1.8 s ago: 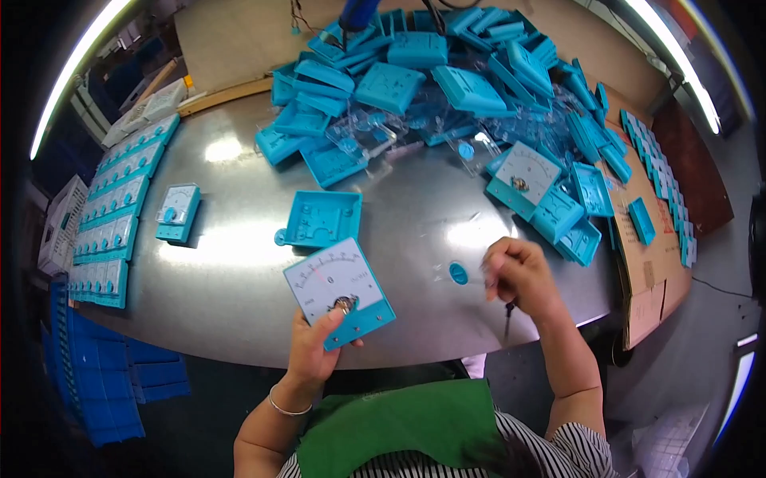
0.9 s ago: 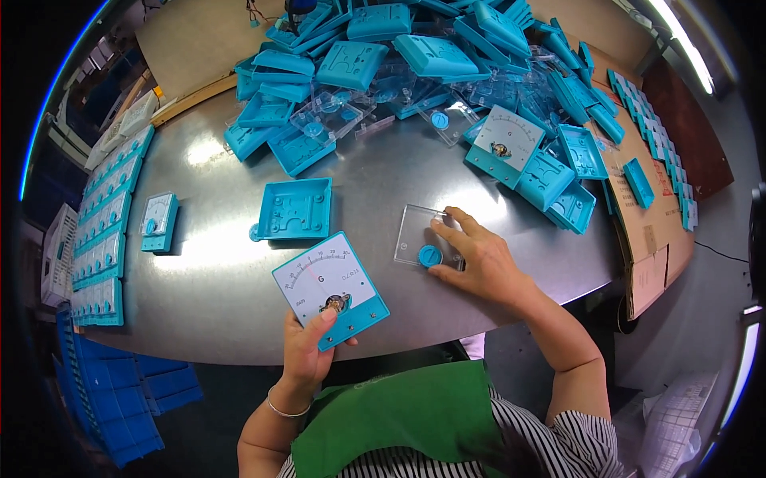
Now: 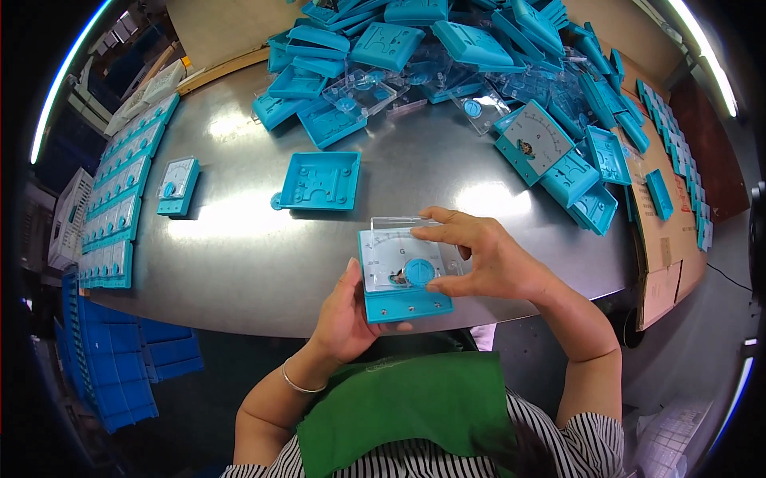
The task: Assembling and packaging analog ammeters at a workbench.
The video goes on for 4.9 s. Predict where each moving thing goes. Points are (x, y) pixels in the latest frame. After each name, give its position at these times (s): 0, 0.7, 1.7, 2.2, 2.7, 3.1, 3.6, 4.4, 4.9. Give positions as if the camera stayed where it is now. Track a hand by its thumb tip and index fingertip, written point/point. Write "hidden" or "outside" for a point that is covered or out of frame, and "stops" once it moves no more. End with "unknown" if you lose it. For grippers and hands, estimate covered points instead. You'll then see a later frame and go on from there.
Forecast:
teal meter panel with white dial: (403, 277) (409, 281) (407, 299) (401, 299) (417, 306) (403, 299) (287, 263) (307, 288) (265, 315)
clear cover with teal knob: (414, 252) (406, 262) (404, 288) (397, 288) (419, 296) (401, 289) (271, 280) (269, 284) (228, 315)
teal back case: (321, 182) (321, 182) (321, 182) (321, 182) (321, 182) (321, 182) (321, 182) (469, 209) (475, 200)
left hand: (349, 262)/(392, 258) (355, 268)/(403, 268) (387, 320)/(411, 298) (386, 321)/(409, 299) (407, 328)/(415, 303) (392, 325)/(404, 295) (345, 303)/(272, 232) (312, 326)/(267, 232) (268, 328)/(250, 239)
right hand: (438, 285)/(418, 230) (431, 294)/(412, 245) (421, 325)/(413, 315) unknown

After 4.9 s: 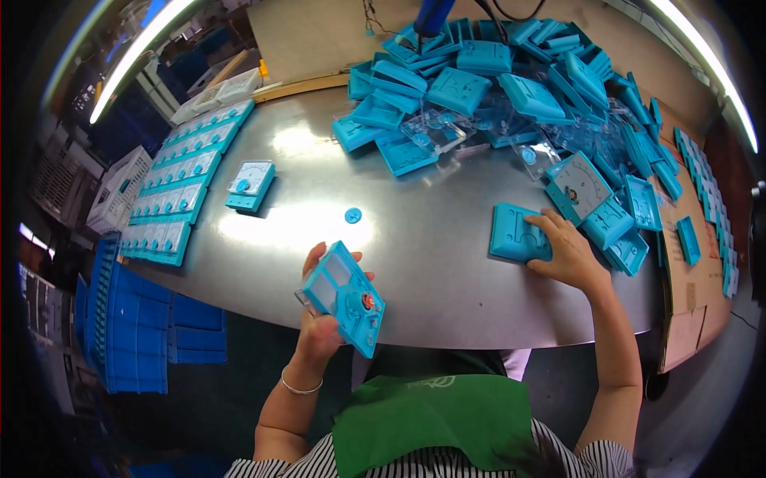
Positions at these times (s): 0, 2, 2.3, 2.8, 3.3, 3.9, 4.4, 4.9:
teal meter panel with white dial: (346, 299) (225, 213) stops
clear cover with teal knob: (311, 294) (224, 209) stops
teal back case: (521, 234) (233, 218) (240, 221) stops
small black screwdriver: hidden hidden (591, 269) (568, 279) (513, 279) (482, 279) (509, 291) (574, 278)
teal meter panel with white dial: (577, 189) (577, 189) (565, 186) (526, 221) (459, 272) (457, 284) (476, 301) (416, 253)
left hand: (333, 319)/(321, 243) (228, 226)/(214, 199) (320, 240)/(312, 192) (451, 266)/(456, 238) (453, 288)/(462, 276) (451, 296)/(462, 285) (470, 313)/(478, 305) (406, 269)/(415, 257)
right hand: (535, 262)/(530, 218) (580, 229)/(586, 216) (577, 200)/(580, 192) (557, 216)/(547, 210) (556, 205)/(544, 188) (522, 244)/(516, 220) (529, 232)/(516, 221) (515, 253)/(519, 231)

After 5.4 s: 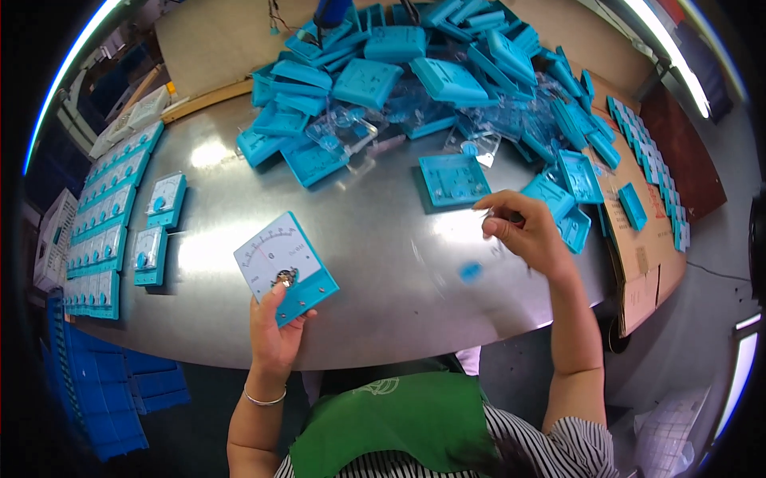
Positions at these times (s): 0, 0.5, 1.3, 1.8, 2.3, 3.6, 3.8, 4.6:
small black screwdriver: (509, 217) (505, 237) (498, 266) (473, 306) (574, 402) (511, 301) hidden hidden
teal meter panel with white dial: (285, 269) (294, 275) (286, 270) (296, 275) (315, 270) (319, 286) (322, 288) (326, 287)
clear cover with teal knob: (461, 257) (465, 291) (393, 235) (370, 313) (567, 397) (422, 255) (411, 271) (410, 273)
left hand: (275, 286)/(284, 272) (280, 292)/(290, 279) (270, 292)/(282, 276) (282, 298)/(294, 280) (295, 290)/(306, 274) (306, 306)/(319, 288) (312, 307)/(322, 287) (317, 306)/(325, 287)
right hand: (480, 227)/(478, 212) (456, 327)/(453, 275) (403, 273)/(398, 227) (389, 341)/(368, 299) (561, 419)/(572, 384) (421, 297)/(436, 242) (431, 299)/(434, 244) (428, 301)/(414, 261)

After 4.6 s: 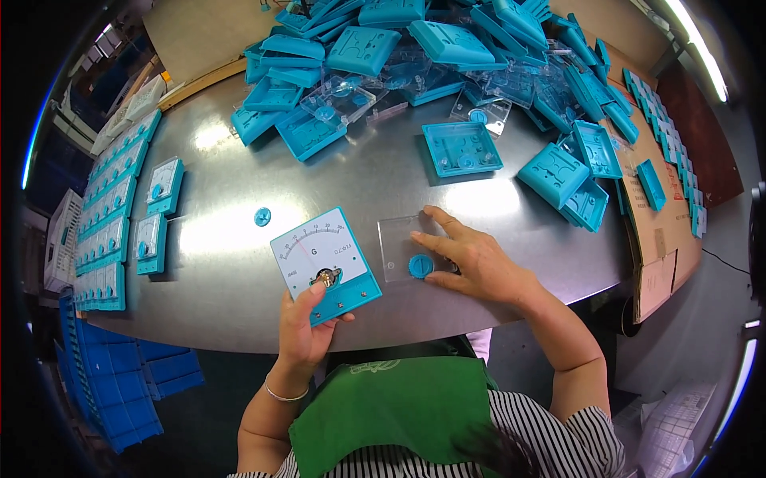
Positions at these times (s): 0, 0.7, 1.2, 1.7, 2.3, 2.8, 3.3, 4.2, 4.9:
small black screwdriver: hidden hidden hidden (475, 274) hidden hidden (472, 342) hidden hidden
teal meter panel with white dial: (324, 265) (367, 285) (392, 288) (386, 294) (405, 305) (406, 307) (377, 290) (344, 296) (344, 291)
clear cover with teal knob: (414, 249) (369, 258) (387, 272) (385, 282) (405, 293) (407, 296) (376, 278) (301, 285) (313, 287)
teal back case: (462, 148) (462, 148) (462, 148) (462, 148) (462, 148) (462, 148) (462, 148) (447, 192) (387, 259)
left hand: (314, 285)/(324, 265) (322, 274)/(366, 268) (336, 278)/(385, 274) (380, 319)/(386, 284) (387, 328)/(402, 300) (389, 332)/(406, 302) (366, 316)/(383, 283) (330, 314)/(309, 230) (354, 325)/(325, 233)
right hand: (434, 278)/(418, 235) (408, 288)/(389, 238) (413, 303)/(396, 256) (438, 298)/(433, 253) (413, 328)/(407, 317) (411, 336)/(409, 321) (432, 304)/(421, 297) (469, 189)/(469, 182) (422, 311)/(415, 228)

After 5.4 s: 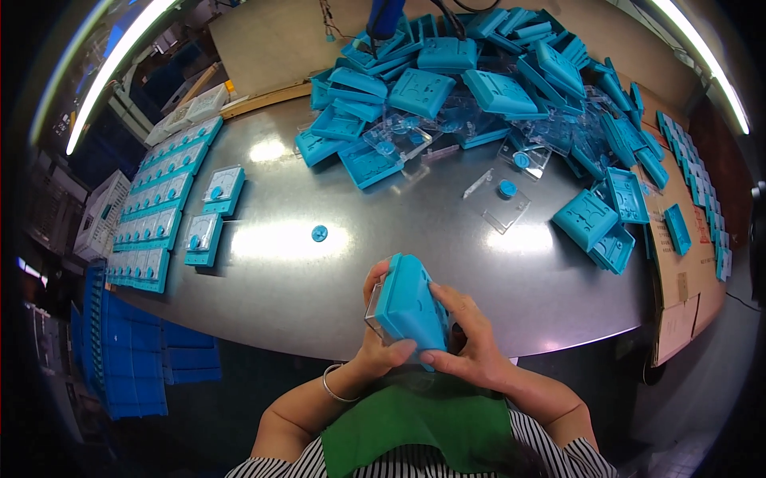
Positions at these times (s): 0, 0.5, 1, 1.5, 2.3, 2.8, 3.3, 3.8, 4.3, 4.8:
small black screwdriver: hidden hidden hidden hidden hidden hidden hidden (696, 241) (689, 226) (690, 225)
teal meter panel with white dial: (389, 305) (228, 312) (203, 218) (208, 210) stops
clear cover with teal knob: (376, 306) (225, 307) (201, 213) (207, 204) stops
teal back case: (416, 306) (245, 315) (212, 222) (218, 217) stops
left hand: (416, 346)/(384, 262) (245, 326)/(219, 294) (203, 229)/(188, 210) (320, 255)/(316, 215) (497, 331)/(513, 309) (494, 335)/(513, 316) (480, 353)/(496, 343) (597, 188)/(612, 182) (659, 153)/(657, 145) (660, 150)/(656, 130)
right hand: (422, 358)/(435, 287) (428, 328)/(414, 295) (461, 315)/(456, 280) (675, 268)/(679, 259) (681, 194)/(684, 183) (676, 193)/(680, 184) (678, 215)/(678, 216) (679, 205)/(679, 196) (671, 193)/(672, 187) (673, 194)/(674, 190)

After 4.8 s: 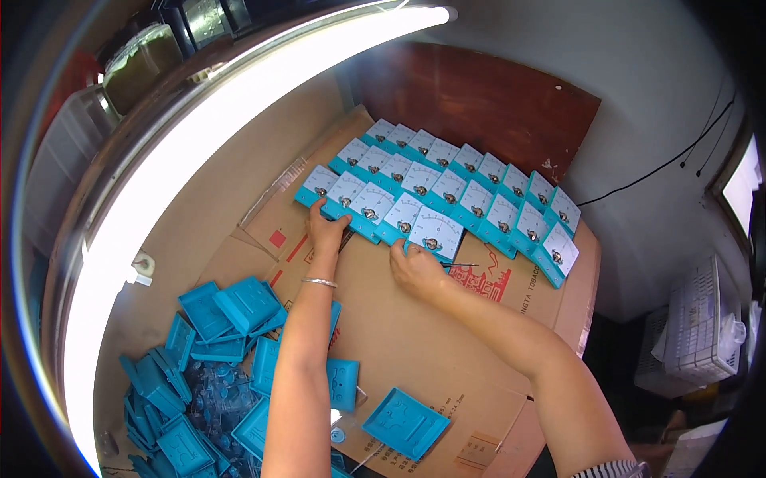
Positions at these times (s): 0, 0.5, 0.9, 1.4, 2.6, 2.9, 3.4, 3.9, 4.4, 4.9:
small black screwdriver: (460, 265) (479, 272) (434, 412) (447, 449) outside outside hidden hidden outside hidden
teal meter panel with white dial: (317, 185) (317, 258) (297, 344) (297, 344) (210, 401) outside outside outside outside outside
pair of teal meter panels: (358, 203) (334, 283) (301, 410) outside outside stops
pair of teal meter panels: (421, 228) (433, 256) (357, 404) (357, 426) (388, 413) stops
left hand: (346, 221)/(322, 201) (312, 281)/(299, 261) (274, 417)/(256, 392) outside outside outside outside outside outside outside
right hand: (403, 269)/(401, 256) (415, 287)/(416, 280) (368, 418)/(367, 421) (367, 445)/(359, 443) (245, 412)/(226, 406) outside unknown

